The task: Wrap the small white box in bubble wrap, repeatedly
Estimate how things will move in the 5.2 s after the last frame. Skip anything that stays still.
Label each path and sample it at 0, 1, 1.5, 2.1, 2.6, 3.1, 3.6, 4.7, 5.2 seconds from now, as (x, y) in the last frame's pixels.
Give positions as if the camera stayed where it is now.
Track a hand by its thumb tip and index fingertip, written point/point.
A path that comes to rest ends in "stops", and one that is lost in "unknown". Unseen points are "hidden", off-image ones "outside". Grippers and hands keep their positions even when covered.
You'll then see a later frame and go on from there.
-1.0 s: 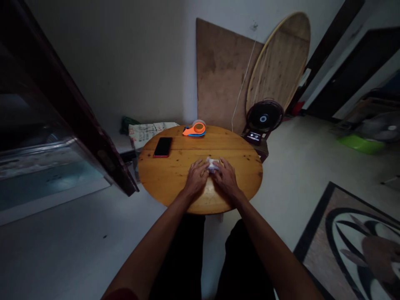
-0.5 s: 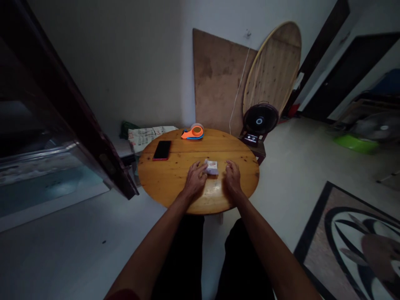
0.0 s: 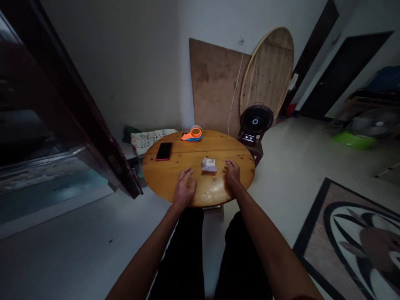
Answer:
left hand: (194, 181)/(195, 172) (141, 242)/(148, 247) (114, 253)/(125, 254) (137, 254)/(141, 253) (191, 191)/(198, 189) (210, 167)/(212, 164) stops
right hand: (228, 162)/(225, 162) (235, 209)/(236, 212) (242, 211)/(242, 212) (259, 220)/(259, 217) (239, 191)/(236, 190) (216, 156)/(215, 153) (212, 156)/(211, 157) (212, 165)/(210, 164) (212, 165)/(210, 162)

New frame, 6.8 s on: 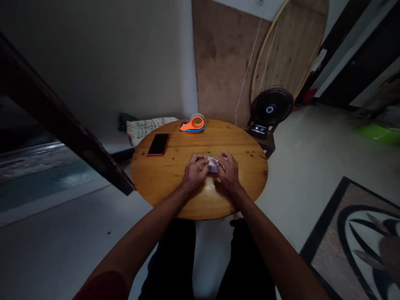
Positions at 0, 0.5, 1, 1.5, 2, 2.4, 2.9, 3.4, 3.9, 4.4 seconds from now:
left hand: (207, 165)/(210, 163) (201, 163)/(205, 163) (201, 164)/(205, 162) (202, 163)/(205, 161) (204, 164)/(207, 163) (206, 166)/(210, 162) (208, 170)/(210, 162) (209, 172)/(208, 151) (210, 175)/(214, 164) (212, 177)/(219, 166)
right hand: (218, 163)/(214, 158) (228, 160)/(224, 158) (218, 162)/(220, 153) (212, 170)/(215, 153) (213, 168)/(215, 160) (216, 165)/(216, 163) (217, 158)/(210, 158) (215, 145)/(211, 148) (219, 141)/(215, 145) (216, 154)/(217, 149)

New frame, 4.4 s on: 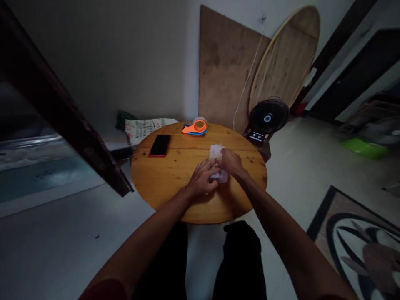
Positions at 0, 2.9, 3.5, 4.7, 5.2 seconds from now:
right hand: (219, 158)/(221, 154) (228, 151)/(225, 149) stops

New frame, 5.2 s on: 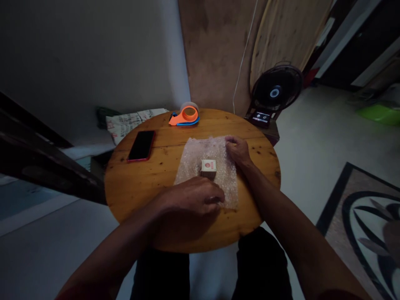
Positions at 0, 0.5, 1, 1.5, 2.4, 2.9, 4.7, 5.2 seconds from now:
right hand: (228, 143)/(224, 140) (227, 144)/(225, 143) (229, 151)/(226, 149) (229, 147)/(224, 146) (223, 151)/(220, 144) (223, 152)/(220, 146) (232, 147)/(227, 144) (206, 169)/(198, 158)

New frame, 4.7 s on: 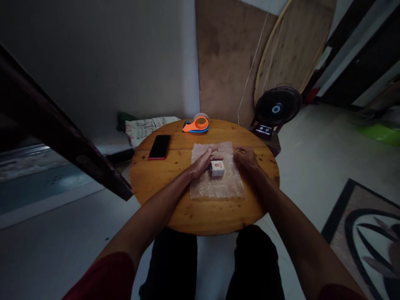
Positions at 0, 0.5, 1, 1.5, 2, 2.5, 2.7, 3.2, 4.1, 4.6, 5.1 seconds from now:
small white box: (217, 168) (216, 168) (221, 167) (237, 164) (238, 166) (239, 161) stops
left hand: (211, 147)/(218, 148) (211, 147)/(219, 148) (213, 148)/(221, 148) (225, 180)/(225, 154) (224, 185)/(230, 166) (226, 192)/(229, 177) (226, 193)/(229, 176) (224, 191)/(229, 177) (208, 168)/(212, 163) (202, 167)/(208, 160) (206, 178)/(208, 167)
right hand: (237, 153)/(233, 150) (216, 168)/(210, 159) (224, 171)/(220, 160) (240, 167)/(238, 159) (241, 168)/(238, 159) (242, 163)/(240, 155) (243, 164)/(241, 155) (221, 162)/(215, 155) (219, 164)/(214, 159) (218, 164)/(214, 161) (218, 165)/(215, 163)

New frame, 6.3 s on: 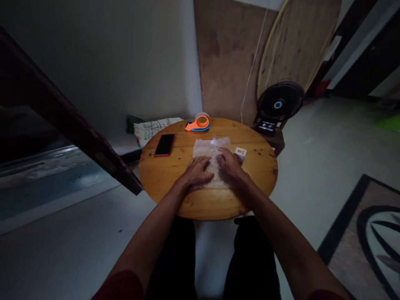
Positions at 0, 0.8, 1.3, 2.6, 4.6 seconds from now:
small white box: (240, 154) (241, 156) (248, 148) hidden (215, 162)
left hand: (213, 175)/(213, 158) (213, 175)/(218, 165) (220, 184)/(222, 171) (207, 173)/(209, 156) (213, 188)/(216, 179)
right hand: (222, 156)/(218, 150) (244, 159)/(240, 148) (246, 157)/(245, 149) unknown

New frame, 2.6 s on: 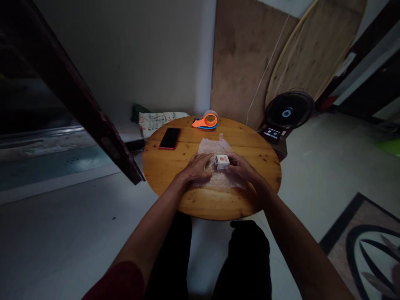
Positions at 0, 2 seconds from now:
left hand: (210, 172)/(214, 155) (216, 188)/(220, 179)

